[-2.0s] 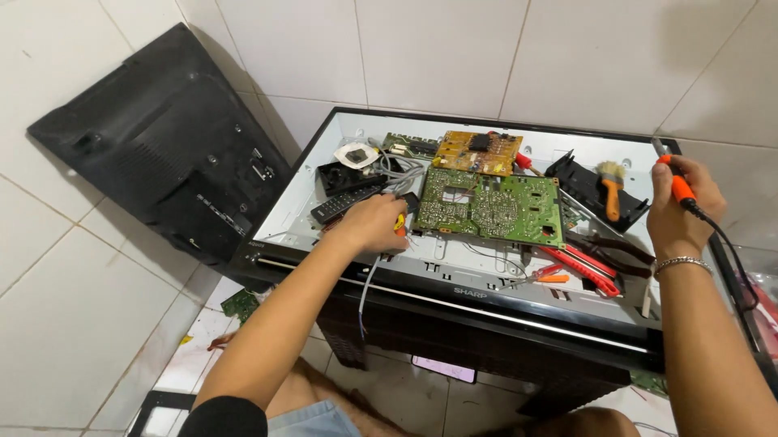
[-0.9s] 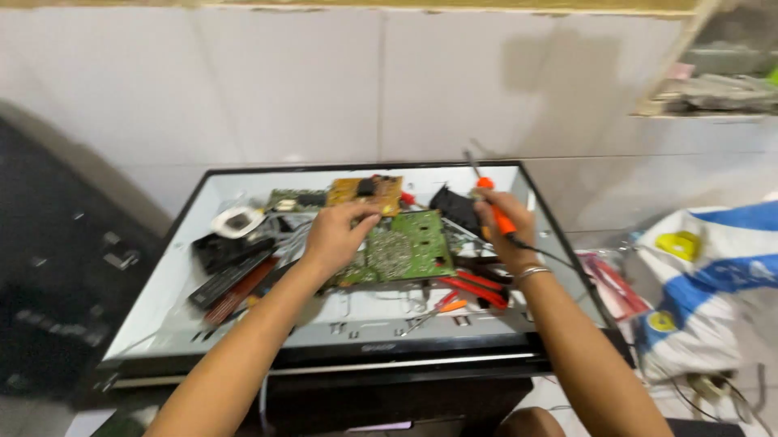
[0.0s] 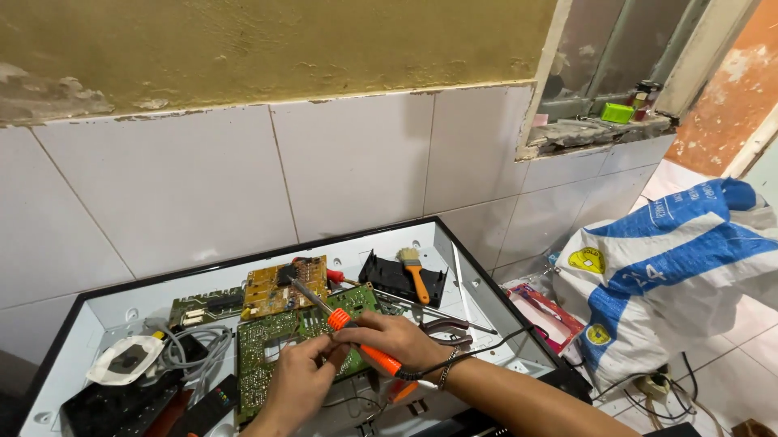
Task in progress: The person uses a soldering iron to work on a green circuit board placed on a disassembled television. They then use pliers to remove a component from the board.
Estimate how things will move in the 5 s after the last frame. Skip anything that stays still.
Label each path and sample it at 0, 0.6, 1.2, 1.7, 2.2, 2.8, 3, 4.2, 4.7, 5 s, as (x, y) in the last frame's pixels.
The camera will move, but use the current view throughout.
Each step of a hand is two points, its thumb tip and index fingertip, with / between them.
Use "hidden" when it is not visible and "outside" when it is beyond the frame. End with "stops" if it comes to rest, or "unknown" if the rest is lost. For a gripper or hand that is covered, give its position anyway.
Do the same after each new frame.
orange soldering iron: (355, 336) (372, 306) (372, 302) (380, 301) (380, 298) (373, 308) (369, 310) (397, 302) (395, 304) (392, 307)
left hand: (346, 349)/(351, 350) (320, 342)/(327, 334) (315, 337)/(318, 327) (312, 330)/(320, 328) (305, 332)/(311, 327) (292, 331)/(284, 310) (327, 347)/(328, 330) (273, 347)/(276, 348) (277, 349)/(280, 352) (270, 351)/(272, 356)
right hand: (357, 345)/(337, 330) (375, 310)/(356, 294) (379, 304)/(357, 291) (391, 308)/(362, 291) (400, 309)/(362, 290) (384, 313)/(358, 299) (374, 317)/(352, 302) (400, 291)/(388, 295) (398, 293)/(385, 301) (395, 297)/(381, 303)

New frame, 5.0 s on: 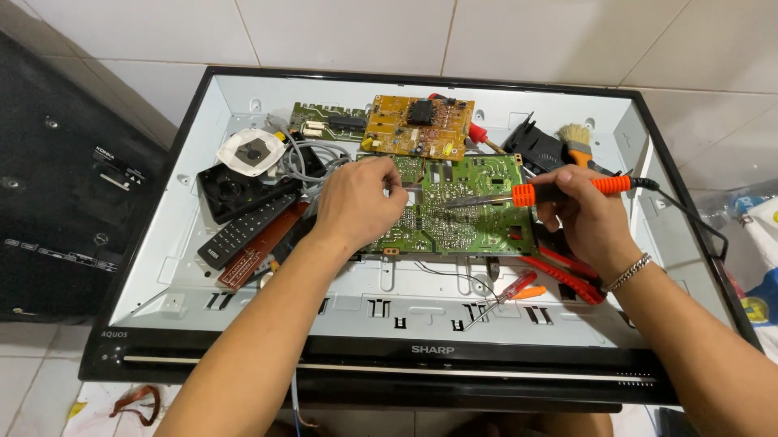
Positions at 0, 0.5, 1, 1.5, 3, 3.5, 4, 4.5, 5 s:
orange soldering iron: (550, 192) (538, 201) stops
right hand: (561, 180)/(534, 181) (543, 190)/(518, 192) stops

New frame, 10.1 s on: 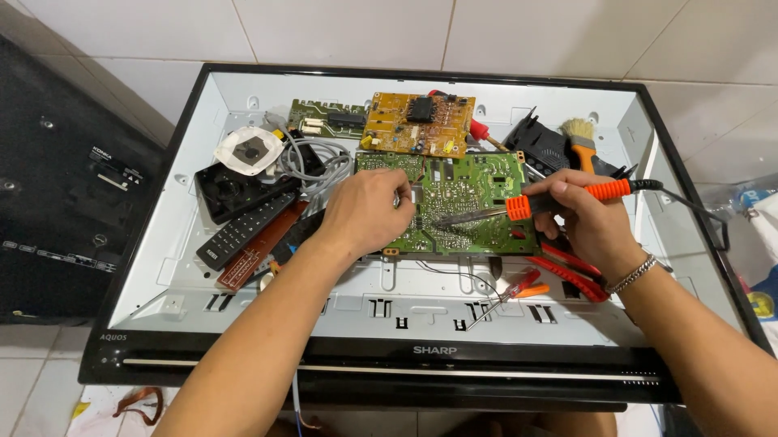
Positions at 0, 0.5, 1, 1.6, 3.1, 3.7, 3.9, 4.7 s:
orange soldering iron: (545, 203) (544, 202) (544, 202) (543, 203) (540, 228) (542, 234) stops
right hand: (555, 189)/(525, 193) (554, 190)/(526, 193) (552, 190)/(525, 194) (551, 190)/(524, 194) (545, 219)/(526, 221) (553, 223)/(530, 224) stops

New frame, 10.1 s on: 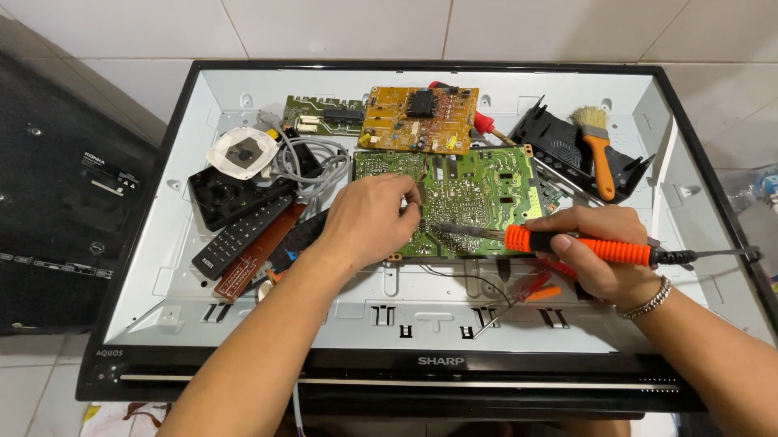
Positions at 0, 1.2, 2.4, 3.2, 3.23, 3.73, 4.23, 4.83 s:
orange soldering iron: (545, 242) (543, 240) (552, 232) (660, 169) (665, 168) outside (730, 351) hidden
left hand: (410, 205)/(414, 208) (408, 205)/(414, 209) (410, 206)/(415, 208) (415, 170)/(396, 188) (414, 168)/(396, 186) (387, 151)/(383, 149) unknown
right hand: (557, 236)/(534, 227) (557, 233)/(533, 226) (565, 220)/(540, 219) (696, 152)/(648, 157) (699, 151)/(652, 155) outside (738, 339)/(724, 334) outside/(775, 348)

